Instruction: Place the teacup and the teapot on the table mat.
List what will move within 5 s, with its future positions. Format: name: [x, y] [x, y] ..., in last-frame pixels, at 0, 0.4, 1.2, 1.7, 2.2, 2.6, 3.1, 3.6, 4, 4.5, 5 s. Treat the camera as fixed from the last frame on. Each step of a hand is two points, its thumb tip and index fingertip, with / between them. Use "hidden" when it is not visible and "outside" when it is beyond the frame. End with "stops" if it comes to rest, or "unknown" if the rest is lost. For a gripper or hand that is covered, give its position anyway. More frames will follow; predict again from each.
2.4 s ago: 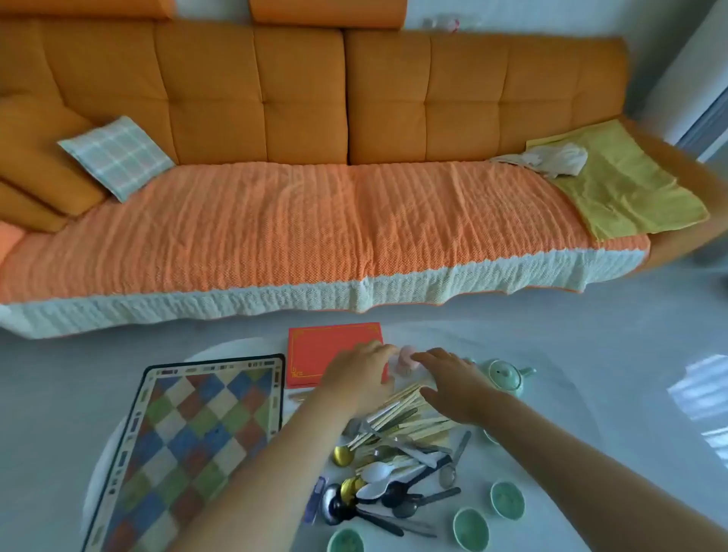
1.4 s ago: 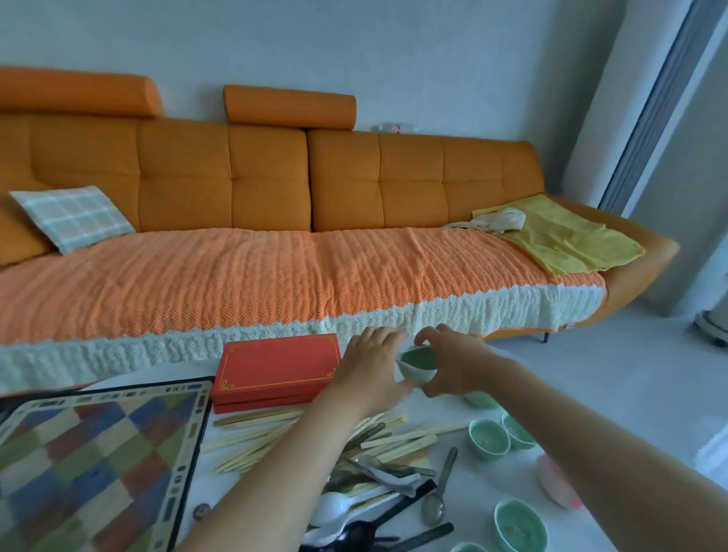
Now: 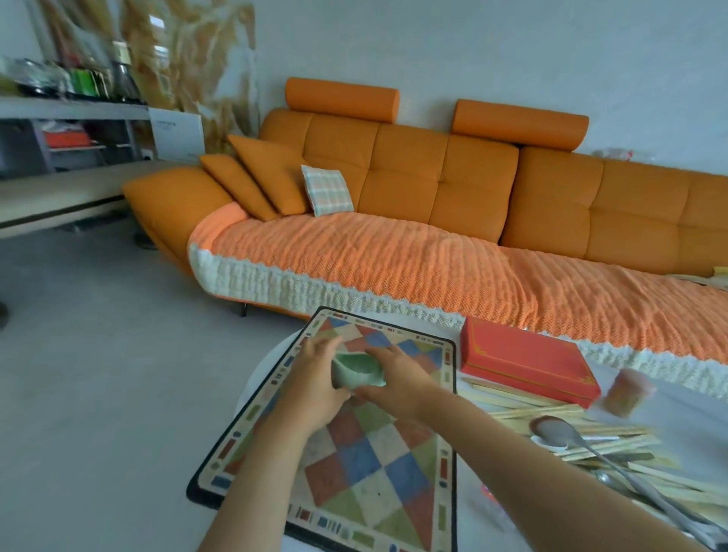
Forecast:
green ceramic pitcher: [357, 370] [338, 346] [353, 332] [343, 334] [343, 334] [343, 334] [343, 334] [343, 334] [343, 334] [346, 338] [340, 336]
green ceramic teapot: outside outside outside outside outside outside [695, 410] [445, 389] [399, 388] [388, 382] [389, 372]
left hand: [351, 386]/[340, 335] [324, 354]/[316, 327] [377, 325]/[367, 312] [717, 423]/[707, 406] outside outside outside/[695, 380] [466, 428]/[456, 377] [413, 419]/[404, 371] [349, 354]/[352, 306] [351, 343]/[342, 307]
right hand: [353, 387]/[362, 346] [329, 361]/[348, 327] [395, 349]/[399, 316] [715, 422]/[698, 397] outside outside outside/[722, 389] [477, 409]/[459, 371] [416, 406]/[408, 361] [389, 406]/[387, 345] [387, 388]/[386, 337]

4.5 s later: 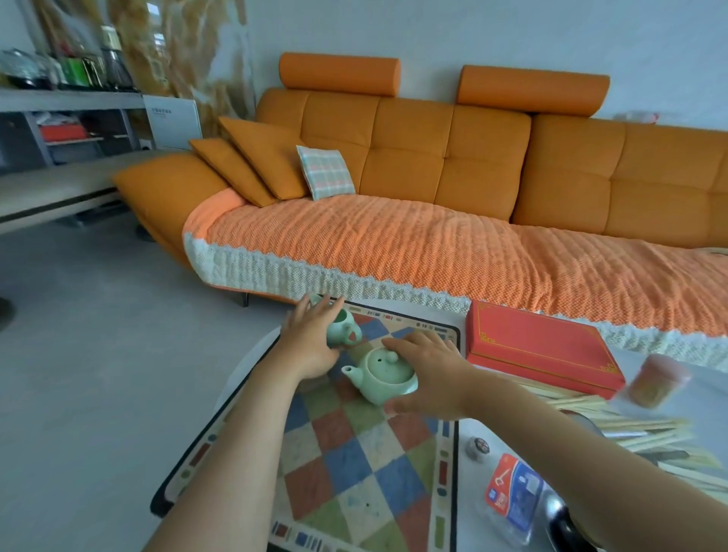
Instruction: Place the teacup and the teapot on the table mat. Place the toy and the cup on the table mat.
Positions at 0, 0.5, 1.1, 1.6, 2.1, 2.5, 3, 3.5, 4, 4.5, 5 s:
green ceramic pitcher: [339, 328] [333, 326] [326, 314] stops
green ceramic teapot: [384, 376] [386, 363] [371, 342] [368, 334] [382, 333] [382, 333] [382, 333] [382, 333] [382, 333] [382, 333] [390, 332]
pink animal toy: outside outside outside outside outside outside outside outside [612, 415] [434, 352] [434, 329]
left hand: [340, 346]/[344, 293] [342, 333]/[333, 294] [340, 321]/[324, 299] [329, 310]/[312, 282] [576, 362]/[567, 335] outside outside outside [622, 414]/[611, 378] [396, 351]/[397, 317] [389, 342]/[389, 310]
right hand: [383, 404]/[382, 334] [381, 384]/[381, 326] [371, 363]/[368, 310] [363, 358]/[369, 297] [571, 390]/[557, 347] outside outside outside [600, 428]/[618, 394] [424, 360]/[449, 322] [429, 348]/[447, 298]

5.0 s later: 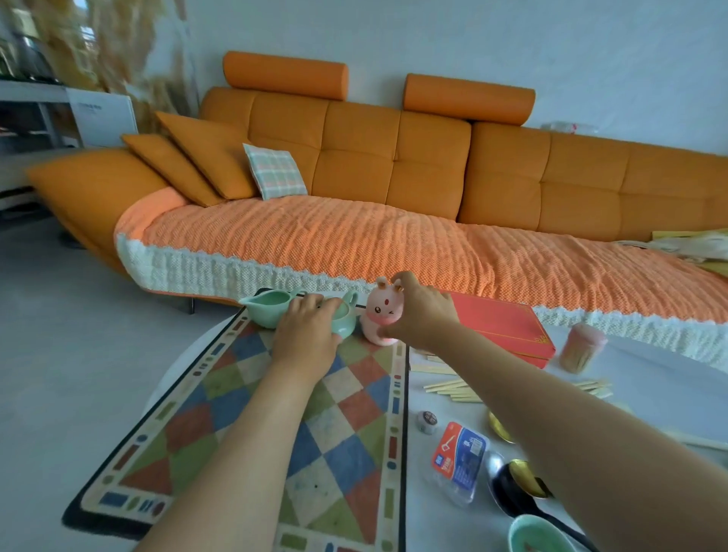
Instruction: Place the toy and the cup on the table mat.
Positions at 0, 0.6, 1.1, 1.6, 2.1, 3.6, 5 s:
toothpick jar with pink lid: [581, 348] [581, 348] [581, 348] [585, 333] [458, 328] [381, 339] [381, 339]
green teacup: [540, 537] [540, 537] [540, 537] [540, 537] [540, 537] [540, 537] [647, 521]
green teacup: outside outside outside outside outside outside [655, 505]
left hand: [339, 328]/[339, 297] [363, 305]/[359, 289] [544, 343]/[540, 317] [575, 351]/[563, 307] [464, 347]/[458, 299] outside/[552, 491] outside/[659, 499]
right hand: [379, 331]/[394, 281] [395, 322]/[413, 263] [586, 338]/[575, 306] [587, 329]/[582, 306] [456, 335]/[462, 310] [585, 513]/[546, 476] outside/[697, 504]

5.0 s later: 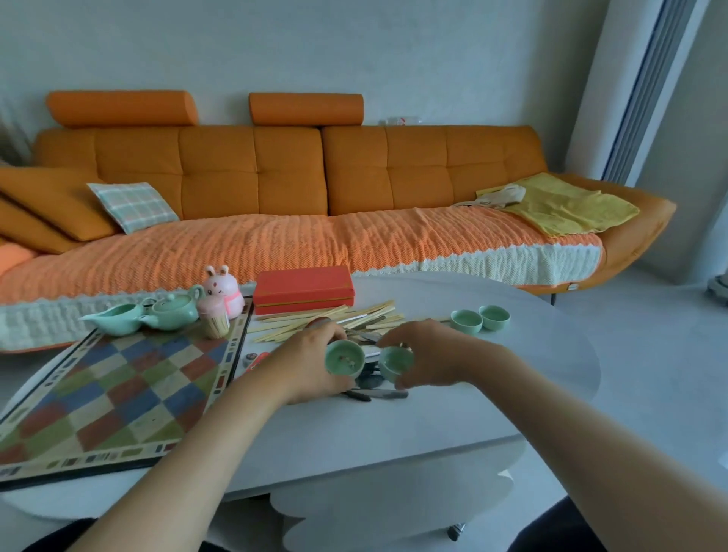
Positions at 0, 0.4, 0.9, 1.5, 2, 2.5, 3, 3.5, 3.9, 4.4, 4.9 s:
green teacup: [345, 359] [215, 357] [95, 373] [95, 355] [95, 349] stops
green teacup: [396, 361] [267, 348] [155, 360] [145, 348] stops
green teacup: [465, 322] [465, 322] [465, 322] [465, 322] [465, 322] [465, 322] [467, 321] [468, 320] [438, 305] [272, 332] [114, 377]
green teacup: [494, 318] [494, 318] [494, 318] [494, 318] [494, 318] [494, 318] [494, 318] [489, 316] [464, 300] [322, 323] [162, 368]
left hand: [358, 380]/[349, 345] [229, 374]/[219, 340] [110, 377]/[94, 357] [109, 357]/[79, 334] [106, 354]/[80, 329] [192, 317]/[189, 305] [410, 321]/[409, 306] [473, 328]/[464, 295] [450, 315]/[437, 285] [291, 346]/[276, 315] [134, 386]/[123, 368]
right hand: [395, 382]/[376, 342] [256, 368]/[257, 329] [136, 377]/[145, 343] [122, 363]/[147, 323] [123, 357]/[150, 321] [214, 336]/[211, 325] [435, 316]/[428, 309] [486, 325]/[484, 298] [454, 311]/[463, 282] [312, 343]/[317, 307] [151, 387]/[157, 344]

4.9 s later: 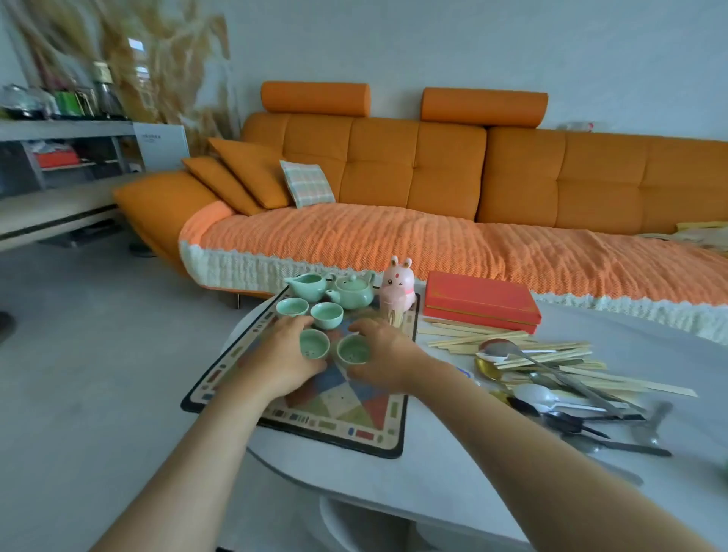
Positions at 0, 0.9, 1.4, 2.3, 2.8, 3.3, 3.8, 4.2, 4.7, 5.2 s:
green teacup: outside outside outside outside [642, 405] [450, 353] [309, 367] [280, 362] stops
green teacup: [313, 344] [274, 330] stops
green teacup: [354, 349] [316, 339] stops
small plastic box with red and blue label: [465, 374] [465, 374] [465, 374] [465, 374] [465, 374] [465, 374] [465, 374] [465, 374] [455, 370] [444, 365]
left hand: [332, 360]/[324, 339] [288, 335]/[275, 307] [353, 313]/[347, 291] outside/[712, 426] [664, 429]/[647, 373] [461, 373]/[454, 325] [312, 387]/[314, 342] [281, 371]/[286, 351] [378, 352]/[383, 321] [451, 368]/[442, 350]
right hand: [346, 366]/[351, 324] [307, 349]/[323, 316] [376, 347]/[371, 325] outside/[721, 420] [643, 409]/[655, 355] [456, 372]/[453, 332] [306, 380]/[315, 341] [275, 373]/[293, 345] [390, 362]/[390, 344] [439, 385]/[445, 344]

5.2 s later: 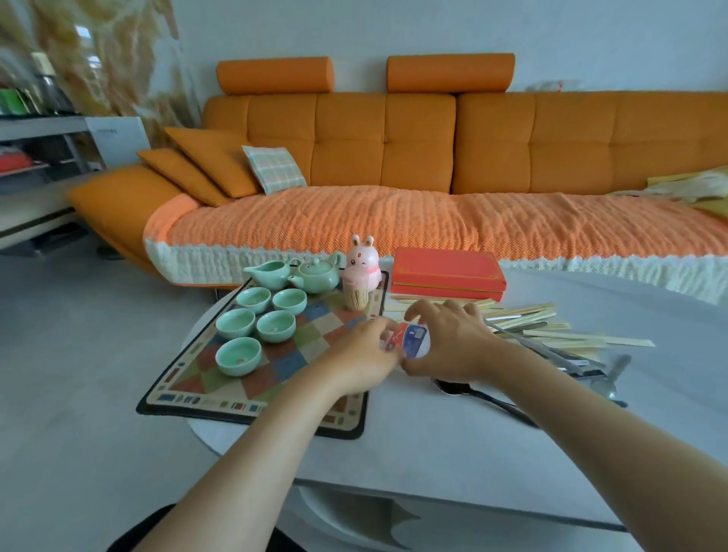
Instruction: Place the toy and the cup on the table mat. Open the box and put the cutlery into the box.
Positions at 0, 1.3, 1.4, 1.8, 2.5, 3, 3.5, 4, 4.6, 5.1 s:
small plastic box with red and blue label: [408, 340] [344, 319] stops
small round cap: hidden hidden [355, 330] [332, 355] [317, 354] [307, 353] stops
flat red box: [447, 273] [447, 273] [447, 273] [447, 273] [447, 273] [448, 270] [468, 278] [480, 298] [476, 301] [475, 291]
left hand: [412, 342]/[404, 326] [336, 318]/[344, 302] [330, 328]/[338, 315] [321, 364]/[324, 344] [371, 301]/[374, 284] [432, 286]/[419, 257] [448, 296]/[440, 271] [445, 316]/[441, 279] [452, 314]/[429, 272] [453, 314]/[427, 260]
right hand: [400, 361]/[407, 319] [368, 332]/[360, 321] [348, 339]/[342, 328] [333, 361]/[334, 350] [408, 302]/[399, 293] [477, 291]/[475, 260] [508, 302]/[499, 273] [510, 308]/[503, 284] [467, 319]/[450, 270] [464, 310]/[449, 260]

